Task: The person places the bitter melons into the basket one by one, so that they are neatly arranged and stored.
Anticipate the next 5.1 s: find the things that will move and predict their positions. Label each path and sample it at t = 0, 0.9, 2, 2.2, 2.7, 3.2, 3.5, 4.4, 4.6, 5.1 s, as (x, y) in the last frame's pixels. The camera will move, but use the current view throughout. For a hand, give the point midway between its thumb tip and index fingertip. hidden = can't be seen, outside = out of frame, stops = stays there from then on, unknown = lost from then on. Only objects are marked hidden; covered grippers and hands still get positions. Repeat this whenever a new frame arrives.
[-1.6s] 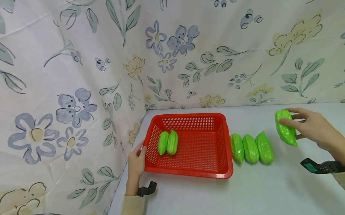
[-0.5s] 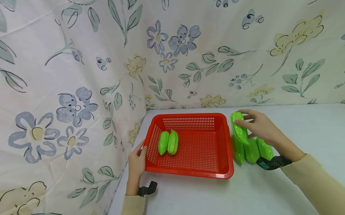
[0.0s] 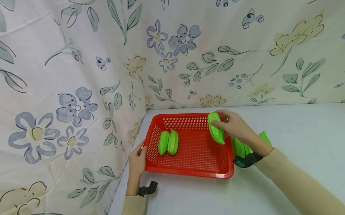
green bitter melon: (216, 128) (185, 130) (179, 133) (180, 136) (183, 140) (183, 142) stops
right hand: (213, 117) (184, 121) (178, 125) (179, 128) (181, 133) (181, 134) (182, 137) (183, 128) (183, 126) (182, 124)

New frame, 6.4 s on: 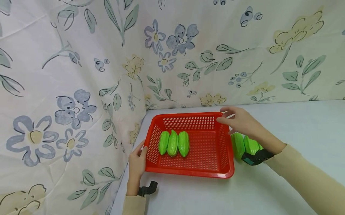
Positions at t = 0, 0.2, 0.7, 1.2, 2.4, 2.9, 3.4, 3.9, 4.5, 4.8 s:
green bitter melon: (265, 147) (265, 147) (265, 147) (265, 147) (265, 147) (266, 147) (267, 145) (271, 129) (277, 121) (274, 121)
right hand: (218, 116) (229, 115) (250, 112) (269, 111) (265, 134) (264, 137) (266, 135) (273, 119) (278, 110) (275, 109)

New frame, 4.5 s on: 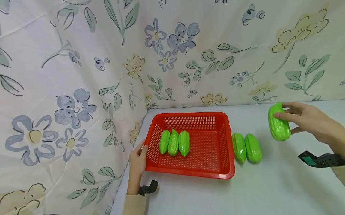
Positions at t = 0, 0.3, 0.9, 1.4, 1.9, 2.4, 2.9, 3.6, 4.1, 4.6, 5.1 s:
green bitter melon: (279, 122) (276, 122) (251, 121) (223, 125) (206, 127) (194, 130) (190, 134) (195, 140) stops
right hand: (281, 110) (277, 110) (251, 109) (222, 115) (205, 118) (193, 120) (188, 126) (193, 135) (192, 138) (192, 139) (194, 131)

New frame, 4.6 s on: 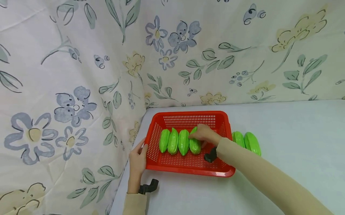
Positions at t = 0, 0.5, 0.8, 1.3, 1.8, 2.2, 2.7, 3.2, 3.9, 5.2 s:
right hand: (192, 137) (194, 130) (191, 127) (190, 124) (200, 121) (218, 120) (247, 121) (261, 123) (253, 137) (250, 139)

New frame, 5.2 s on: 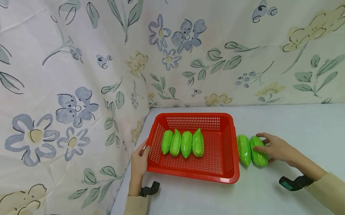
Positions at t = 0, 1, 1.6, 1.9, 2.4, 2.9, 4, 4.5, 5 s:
green bitter melon: (259, 151) (262, 145) (267, 135) (265, 134) (245, 132) (221, 131) (207, 139) (208, 143) (210, 143)
right hand: (256, 143) (262, 136) (266, 125) (264, 124) (244, 123) (219, 123) (205, 130) (206, 135) (206, 134)

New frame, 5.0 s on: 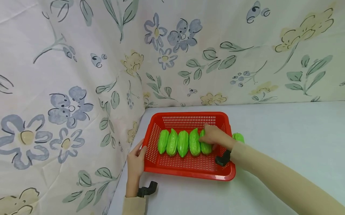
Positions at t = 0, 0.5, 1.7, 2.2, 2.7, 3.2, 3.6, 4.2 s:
green bitter melon: (238, 138) (238, 138) (238, 138) (238, 138) (238, 138) (238, 138) (238, 138) (244, 147)
right hand: (202, 133) (200, 125) (208, 120) (231, 117) (246, 120) (241, 130) (236, 137) (234, 139)

